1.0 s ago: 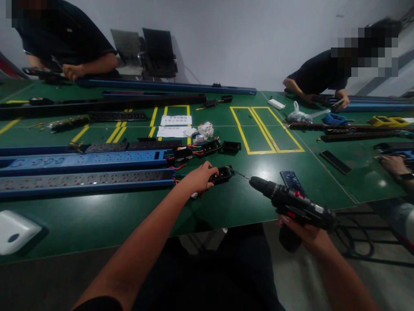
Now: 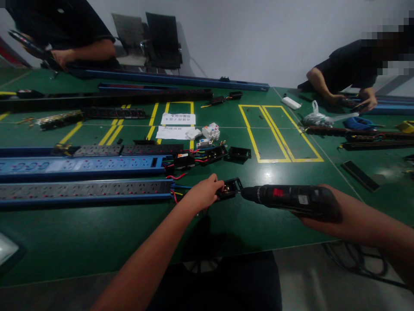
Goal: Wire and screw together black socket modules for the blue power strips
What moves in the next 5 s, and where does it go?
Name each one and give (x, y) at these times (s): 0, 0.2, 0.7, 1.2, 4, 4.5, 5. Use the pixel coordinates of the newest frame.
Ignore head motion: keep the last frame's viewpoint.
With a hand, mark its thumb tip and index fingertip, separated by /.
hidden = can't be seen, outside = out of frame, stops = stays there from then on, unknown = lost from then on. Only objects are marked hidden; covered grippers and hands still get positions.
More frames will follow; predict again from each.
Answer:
black cordless drill: (291, 199) (283, 197) (271, 191) (250, 186) (244, 174) (245, 176) (244, 179)
right hand: (301, 218)/(306, 213) (296, 216)/(302, 215) (288, 207)/(291, 205) (272, 192)/(272, 191) (264, 188)/(267, 185) stops

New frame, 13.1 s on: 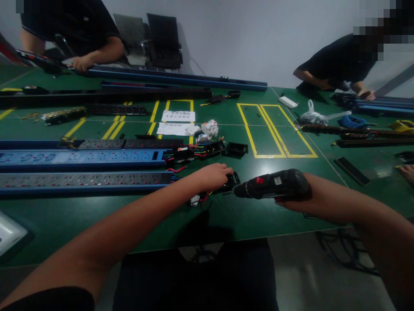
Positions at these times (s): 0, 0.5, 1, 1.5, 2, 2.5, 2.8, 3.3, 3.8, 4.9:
black cordless drill: hidden (280, 192) (265, 177) (258, 171) (251, 171) (253, 172) (248, 175) (227, 206) (221, 216) (240, 199)
left hand: (222, 183)/(224, 187) (222, 184)/(224, 187) (219, 192)/(222, 174) (218, 190)/(221, 178) stops

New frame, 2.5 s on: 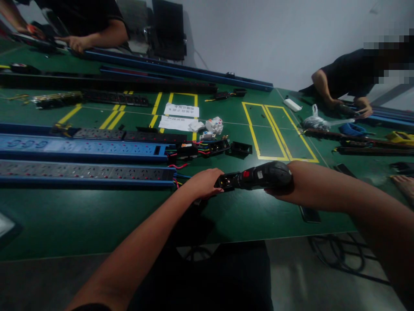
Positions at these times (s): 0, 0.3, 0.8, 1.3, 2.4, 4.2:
black cordless drill: (266, 176) (261, 179) (238, 211) (232, 221) (253, 204) (249, 169)
right hand: (270, 191)/(272, 189) (270, 191)/(276, 192) (263, 204)/(258, 209) (259, 215)/(250, 220) (272, 209)/(266, 210) (264, 179)/(262, 178)

